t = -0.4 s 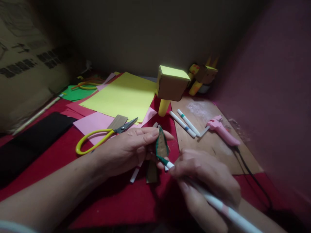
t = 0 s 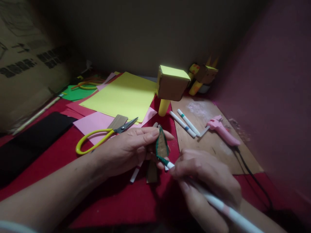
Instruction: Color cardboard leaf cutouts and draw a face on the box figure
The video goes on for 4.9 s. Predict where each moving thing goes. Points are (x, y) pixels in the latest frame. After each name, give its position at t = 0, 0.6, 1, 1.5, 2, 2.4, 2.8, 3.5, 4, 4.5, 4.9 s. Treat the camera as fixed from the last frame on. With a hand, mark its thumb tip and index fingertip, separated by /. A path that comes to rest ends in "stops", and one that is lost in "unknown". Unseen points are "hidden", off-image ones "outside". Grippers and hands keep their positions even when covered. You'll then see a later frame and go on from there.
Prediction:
white marker with green tip: (210, 197) (213, 201) (213, 201) (210, 196) (210, 193) (210, 194) (217, 186) (209, 179) (210, 180) (221, 190) (218, 187)
left hand: (162, 132)/(172, 138) (163, 132)/(172, 140) (163, 132)/(173, 139) (164, 131)/(174, 139) (163, 134)/(173, 140) (164, 135)/(174, 140) (164, 134)/(173, 140) (166, 136)/(169, 152) (167, 137)/(169, 153) (162, 133)/(173, 140) (161, 132)/(172, 139)
right hand: (179, 175)/(172, 189) (184, 178)/(177, 195) (184, 178)/(176, 194) (182, 173)/(176, 186) (181, 171)/(173, 179) (182, 176)/(174, 182) (188, 169)/(180, 171) (185, 161)/(177, 158) (185, 163)/(177, 159) (192, 169)/(184, 173) (190, 164)/(183, 170)

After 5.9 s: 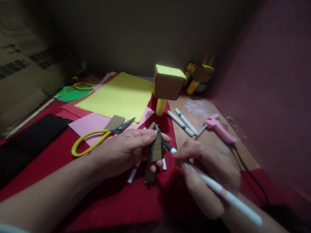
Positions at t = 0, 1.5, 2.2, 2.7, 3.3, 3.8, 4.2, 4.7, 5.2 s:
green-edged cardboard leaf cutout: (157, 147) (155, 144) (155, 143) (169, 148) (185, 153) stops
green-edged cardboard leaf cutout: (149, 173) (149, 173) (149, 173) (149, 173) (149, 173) (156, 166) (167, 164) (198, 143) (195, 143)
white marker with green tip: (210, 182) (211, 188) (220, 188) (271, 190) (256, 180) (247, 183) (247, 186) (253, 183) (257, 182)
left hand: (159, 133)/(171, 140) (158, 130)/(168, 137) (157, 129)/(168, 136) (176, 141)/(178, 146) (178, 139)/(174, 137) (156, 174)/(147, 149) (166, 171)/(157, 162) (187, 151)/(176, 157) (184, 151)/(172, 150)
right hand: (182, 165)/(175, 168) (183, 170)/(178, 178) (192, 166)/(185, 166) (233, 162)/(233, 159) (229, 160)/(228, 155) (220, 166)/(223, 154) (219, 167)/(222, 157) (224, 163)/(227, 155) (227, 162)/(230, 153)

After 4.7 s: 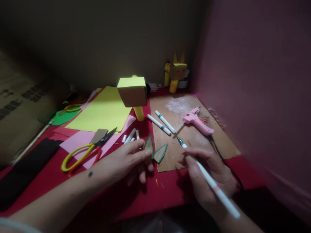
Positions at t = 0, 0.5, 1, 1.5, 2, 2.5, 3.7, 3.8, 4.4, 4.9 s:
green-edged cardboard leaf cutout: (148, 147) (157, 146) (155, 144) (155, 148) (159, 156) (159, 158) stops
white marker with green tip: (206, 175) (209, 173) (207, 172) (204, 178) (197, 176) (192, 185) (192, 183) (192, 184) (191, 182) (194, 183)
left hand: (157, 152)/(150, 159) (160, 152)/(150, 153) (159, 149)/(151, 150) (164, 152)/(157, 153) (165, 150)/(164, 163) (166, 152)/(164, 166) (167, 155)/(165, 165) stops
right hand: (186, 159)/(184, 152) (188, 158)/(187, 149) (188, 157)/(186, 150) (183, 160)/(181, 152) (175, 156)/(173, 151) (171, 161)/(169, 158) (169, 160)/(166, 160) (169, 160)/(166, 159) (169, 160)/(167, 159) (170, 161)/(169, 164)

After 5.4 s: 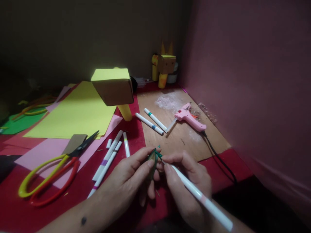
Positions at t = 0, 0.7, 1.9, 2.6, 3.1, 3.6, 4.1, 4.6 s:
white marker with green tip: (192, 189) (197, 192) (200, 197) (202, 200) (201, 203) stops
left hand: (160, 157)/(160, 171) (160, 159)/(162, 169) (160, 160)/(165, 158) (161, 160)/(162, 163) (161, 160)/(162, 163) (157, 159)/(165, 151) (157, 159)/(166, 151) (157, 160)/(166, 153)
right hand: (164, 164)/(162, 167) (165, 169)/(165, 176) (165, 171)/(167, 182) (165, 173)/(164, 184) (169, 176)/(164, 190) (167, 178)/(163, 191) (170, 173)/(166, 188) (171, 173)/(165, 187)

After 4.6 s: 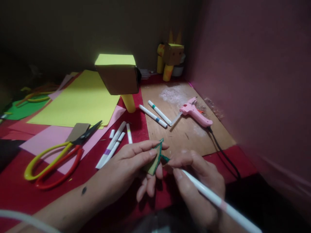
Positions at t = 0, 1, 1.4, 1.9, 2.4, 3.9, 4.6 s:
white marker with green tip: (210, 195) (207, 202) (207, 202) (207, 201) (208, 198) (204, 204) (201, 211)
left hand: (161, 152)/(169, 146) (160, 149)/(169, 142) (160, 150)/(170, 146) (161, 150)/(167, 156) (160, 150)/(166, 154) (160, 150)/(171, 147) (161, 151)/(170, 145)
right hand: (176, 165)/(171, 178) (172, 172)/(166, 189) (172, 172)/(168, 186) (172, 171)/(167, 187) (173, 170)/(168, 182) (167, 177)/(162, 193) (166, 183)/(158, 201)

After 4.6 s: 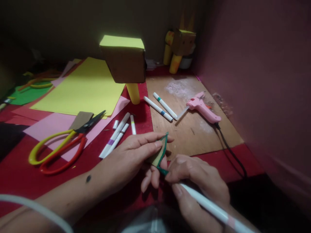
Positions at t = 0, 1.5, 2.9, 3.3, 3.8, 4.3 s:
green-edged cardboard leaf cutout: (159, 153) (158, 146) (163, 146) (164, 151) (160, 143) (161, 146)
white marker with green tip: (211, 207) (221, 188) (187, 159) (197, 155) (229, 181) (217, 175)
left hand: (166, 144)/(175, 139) (164, 140)/(169, 134) (168, 141)/(169, 129) (168, 142)/(176, 144) (163, 136)/(171, 138) (164, 138)/(174, 142)
right hand: (173, 176)/(165, 194) (185, 160)/(185, 153) (169, 147)/(173, 133) (171, 144)/(180, 130) (204, 151)/(187, 137) (191, 147)/(188, 149)

